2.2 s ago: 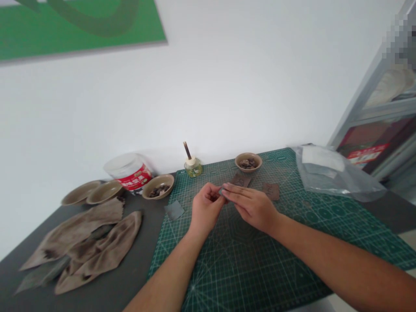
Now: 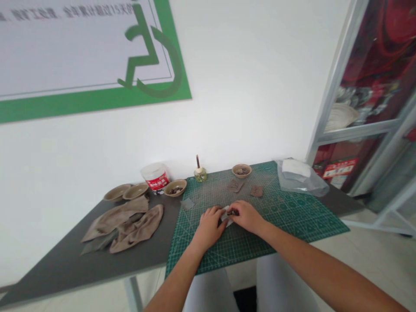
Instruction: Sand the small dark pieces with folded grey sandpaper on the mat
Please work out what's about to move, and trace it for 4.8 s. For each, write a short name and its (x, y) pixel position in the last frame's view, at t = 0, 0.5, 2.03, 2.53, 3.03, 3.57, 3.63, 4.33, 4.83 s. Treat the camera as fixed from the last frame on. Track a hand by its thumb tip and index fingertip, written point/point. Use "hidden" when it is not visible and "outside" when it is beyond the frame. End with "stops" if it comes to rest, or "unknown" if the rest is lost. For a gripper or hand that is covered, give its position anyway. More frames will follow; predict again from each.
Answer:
right hand: (232, 217)/(229, 215) (230, 221)/(230, 223) (231, 217)/(231, 215) (231, 216)/(231, 215) (232, 217)/(231, 217) (229, 219)/(229, 221) stops

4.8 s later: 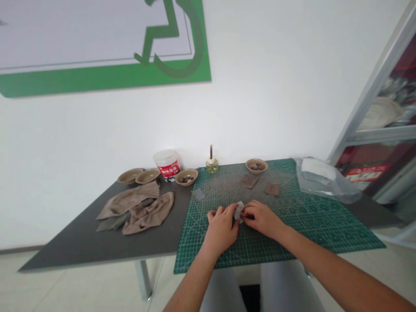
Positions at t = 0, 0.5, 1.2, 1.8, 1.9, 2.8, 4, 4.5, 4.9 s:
small dark piece: (243, 216) (243, 211) (243, 214) (245, 214) (246, 219) (250, 214) (249, 215) (244, 213) (234, 213)
left hand: (237, 220)/(240, 206) (237, 221)/(240, 207) (237, 222)/(240, 206) (238, 222)/(240, 206) (238, 223)/(240, 205) (238, 222)/(240, 209) (238, 220)/(241, 217) (237, 220)/(241, 211) (234, 217)/(236, 215)
right hand: (243, 219)/(243, 220) (243, 215)/(243, 217) (244, 217)/(244, 219) (246, 218)/(245, 220) (246, 221)/(246, 223) (248, 217)/(248, 220) (249, 221)/(248, 222) (244, 216)/(243, 215) (240, 213)/(241, 205)

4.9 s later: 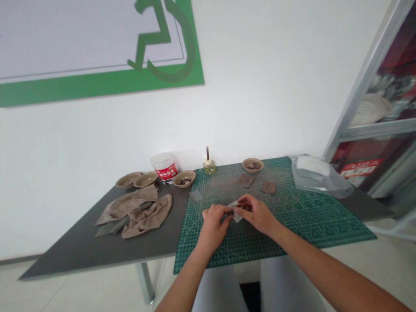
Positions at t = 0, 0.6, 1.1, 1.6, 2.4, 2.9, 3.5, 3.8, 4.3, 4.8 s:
folded grey sandpaper: (236, 211) (234, 205) (242, 198) (242, 186) (244, 183) (244, 180) (243, 182) (242, 184) stops
small dark piece: (231, 212) (221, 198) (227, 188) (230, 181) (232, 182) (234, 183) (234, 185) stops
left hand: (231, 216)/(233, 214) (225, 199)/(225, 195) (230, 191)/(230, 188) (233, 183)/(231, 181) (233, 186)/(234, 182) (235, 187)/(231, 188) (236, 189)/(235, 186) (237, 190)/(235, 187) (236, 192)/(236, 189) (236, 191)/(235, 190)
right hand: (237, 211)/(238, 204) (238, 214)/(237, 199) (246, 205)/(241, 185) (243, 191)/(244, 190) (240, 184)/(241, 184) (241, 185)/(240, 184) (239, 186)/(239, 186) (239, 188)/(236, 187) stops

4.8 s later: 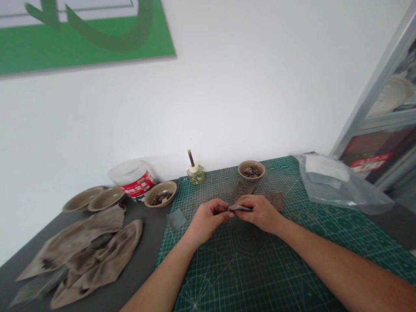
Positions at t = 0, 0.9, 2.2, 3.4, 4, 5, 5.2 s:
left hand: (233, 215)/(231, 212) (233, 216)/(232, 213) (233, 219)/(233, 214) (233, 221)/(232, 217) (229, 211)/(224, 206) (229, 213)/(228, 210) (230, 213)/(227, 211)
right hand: (237, 215)/(230, 210) (237, 216)/(230, 212) (236, 218)/(230, 214) (236, 220)/(229, 218) (238, 208)/(235, 208) (236, 212)/(240, 215) (236, 212)/(238, 215)

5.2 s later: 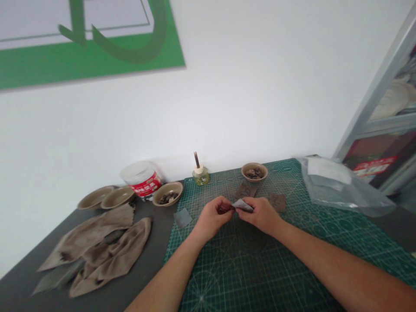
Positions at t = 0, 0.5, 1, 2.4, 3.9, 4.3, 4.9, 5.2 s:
right hand: (239, 212)/(242, 215) (239, 212)/(242, 215) (239, 212)/(242, 216) (239, 206)/(234, 203) (240, 206)/(236, 206) (240, 206)/(237, 206) (240, 207)/(236, 206) (239, 209)/(233, 204)

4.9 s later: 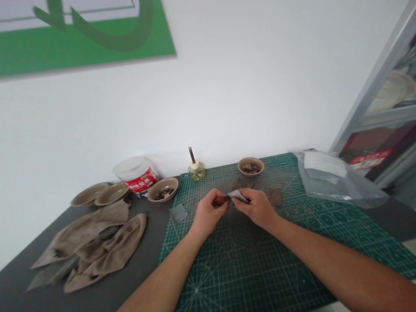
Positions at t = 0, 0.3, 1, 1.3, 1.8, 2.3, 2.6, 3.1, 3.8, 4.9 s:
right hand: (235, 201)/(231, 200) (234, 203)/(228, 198) (233, 205)/(227, 200) (233, 204)/(227, 199) (233, 203)/(227, 198) (234, 198)/(231, 202) (236, 196)/(231, 199) (239, 191)/(234, 192) (236, 197)/(232, 198) (234, 202)/(232, 204)

